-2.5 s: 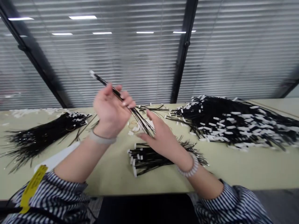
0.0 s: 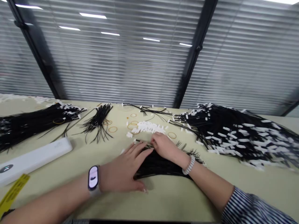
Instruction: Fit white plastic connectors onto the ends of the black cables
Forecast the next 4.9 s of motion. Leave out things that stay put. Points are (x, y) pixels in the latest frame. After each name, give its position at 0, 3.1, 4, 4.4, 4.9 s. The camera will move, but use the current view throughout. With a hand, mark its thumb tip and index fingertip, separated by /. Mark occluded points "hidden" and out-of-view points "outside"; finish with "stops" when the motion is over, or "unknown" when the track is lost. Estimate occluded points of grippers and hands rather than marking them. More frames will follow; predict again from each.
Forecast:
black cable harness with long white connector: hidden (163, 187) (171, 174) (177, 171) (175, 169)
right hand: (149, 142)/(151, 142) (163, 201)/(158, 176) (178, 168)/(174, 161) (163, 138)/(165, 140) (164, 140)/(162, 135)

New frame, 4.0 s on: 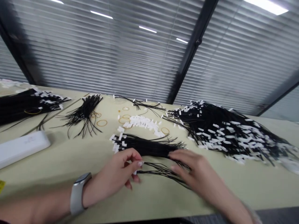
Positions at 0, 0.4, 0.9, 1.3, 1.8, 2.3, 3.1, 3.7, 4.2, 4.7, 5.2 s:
black cable harness with long white connector: (164, 170) (170, 167) (168, 165) (152, 164) (149, 168) (153, 173) (149, 174) (165, 162) (153, 166) (157, 169) (151, 168)
small white plastic connector: hidden (157, 131) (163, 134) (144, 148) (139, 153) (135, 163) (134, 163) (133, 146) (132, 146) (134, 148) (134, 148)
left hand: (144, 161)/(141, 164) (144, 160)/(143, 156) (143, 158)/(142, 156) (145, 161)/(142, 164) (144, 163)/(146, 168) (139, 166)/(144, 169) (138, 166)/(143, 170) (140, 148)/(138, 157) (139, 150)/(140, 158) (142, 152)/(141, 160) (141, 153)/(140, 161)
right hand: (172, 164)/(168, 157) (156, 133)/(158, 135) (160, 136)/(158, 130) (141, 152)/(143, 150) (136, 157)/(140, 155) (148, 165)/(153, 171) (150, 163)/(154, 169) (179, 115)/(176, 106) (151, 146)/(145, 143) (156, 135)/(153, 137) (148, 147)/(145, 149)

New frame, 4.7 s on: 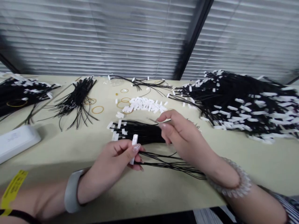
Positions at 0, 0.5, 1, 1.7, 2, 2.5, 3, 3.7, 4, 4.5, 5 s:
black cable harness with long white connector: (166, 162) (157, 160) (157, 161) (156, 166) (159, 169) (152, 160) (150, 158) (172, 156) (167, 155) (157, 158) (156, 163)
small white plastic connector: (135, 139) (135, 139) (135, 139) (138, 144) (138, 144) (133, 138) (135, 139) (135, 137) (135, 138) (138, 142) (138, 145)
left hand: (145, 144)/(145, 152) (143, 145)/(144, 154) (144, 145)/(145, 154) (144, 150)/(140, 167) (146, 152)/(142, 166) (140, 144)/(144, 151) (141, 145)/(145, 155) (141, 142)/(143, 149) (142, 143)/(145, 151) (144, 148)/(145, 160) (145, 151)/(144, 165)
right hand: (162, 122)/(158, 124) (152, 137)/(149, 139) (153, 138)/(148, 142) (150, 141)/(158, 151) (151, 139)/(150, 144) (150, 150)/(158, 158) (152, 149)/(155, 154) (234, 96)/(231, 80) (174, 132)/(175, 108) (154, 138)/(160, 147) (152, 139)/(159, 150)

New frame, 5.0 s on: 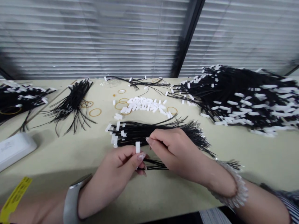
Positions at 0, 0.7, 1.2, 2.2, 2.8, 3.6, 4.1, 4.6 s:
black cable harness with long white connector: (158, 165) (160, 171) (159, 154) (155, 151) (153, 151) (154, 159) (153, 163) (170, 154)
small white plastic connector: (138, 147) (140, 151) (128, 135) (124, 133) (124, 134) (126, 138) (128, 141) (126, 134)
left hand: (145, 153)/(146, 168) (146, 157)/(143, 175) (135, 141)/(140, 146) (133, 137)/(138, 142) (134, 138)/(138, 143) (137, 142)/(141, 147) (138, 145)/(142, 150) (134, 138)/(139, 144)
right hand: (152, 140)/(160, 152) (150, 145)/(155, 156) (164, 139)/(179, 152) (161, 158)/(177, 166) (156, 147)/(146, 141) (156, 151)/(151, 163) (154, 156)/(155, 163) (192, 116)/(187, 114)

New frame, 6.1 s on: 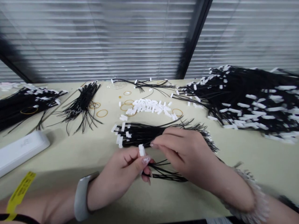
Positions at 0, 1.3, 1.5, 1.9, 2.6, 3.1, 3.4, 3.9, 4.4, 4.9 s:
black cable harness with long white connector: (166, 171) (176, 161) (175, 160) (169, 160) (166, 162) (164, 164) (164, 169) (166, 177) (168, 176) (163, 174)
small white plastic connector: (142, 149) (135, 138) (138, 140) (139, 142) (139, 144) (141, 147) (143, 150) (145, 157) (145, 155) (144, 152)
left hand: (152, 158)/(150, 169) (143, 142)/(147, 150) (145, 144)/(147, 152) (147, 146)/(151, 154) (148, 149)/(149, 158) (149, 153)/(150, 165) (152, 157)/(151, 171) (153, 165)/(151, 182) (154, 163)/(151, 179) (150, 153)/(148, 167)
right hand: (162, 144)/(155, 149) (212, 111)/(208, 96) (242, 96)/(240, 73) (171, 136)/(167, 137) (164, 141)/(171, 152) (161, 143)/(161, 149) (160, 146)/(158, 153) (158, 154)/(169, 166) (159, 152)/(159, 163) (156, 152)/(161, 162)

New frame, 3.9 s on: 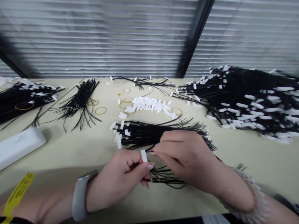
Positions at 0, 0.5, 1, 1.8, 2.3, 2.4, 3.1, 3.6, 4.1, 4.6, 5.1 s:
black cable harness with long white connector: (166, 175) (167, 175) (162, 173) (152, 157) (165, 158) (165, 156) (161, 164) (159, 166) (158, 166) (160, 162) (157, 156)
small white plastic connector: (144, 156) (144, 154) (143, 151) (127, 134) (128, 135) (128, 134) (134, 139) (135, 140) (136, 141) (133, 139) (130, 135)
left hand: (153, 163)/(150, 180) (153, 161)/(150, 177) (149, 151)/(148, 165) (132, 133)/(136, 142) (132, 132)/(136, 142) (132, 132)/(136, 142) (138, 135)/(142, 149) (138, 138)/(143, 152) (138, 139)/(143, 154) (136, 136)/(141, 150) (133, 133)/(139, 145)
right hand: (158, 152)/(168, 164) (159, 151)/(159, 161) (156, 150)/(160, 160) (157, 155)/(162, 163) (178, 129)/(178, 132) (196, 115)/(191, 108) (160, 137)/(160, 144) (158, 138)/(158, 143) (157, 138)/(158, 145) (159, 140)/(162, 143) (166, 138)/(170, 143)

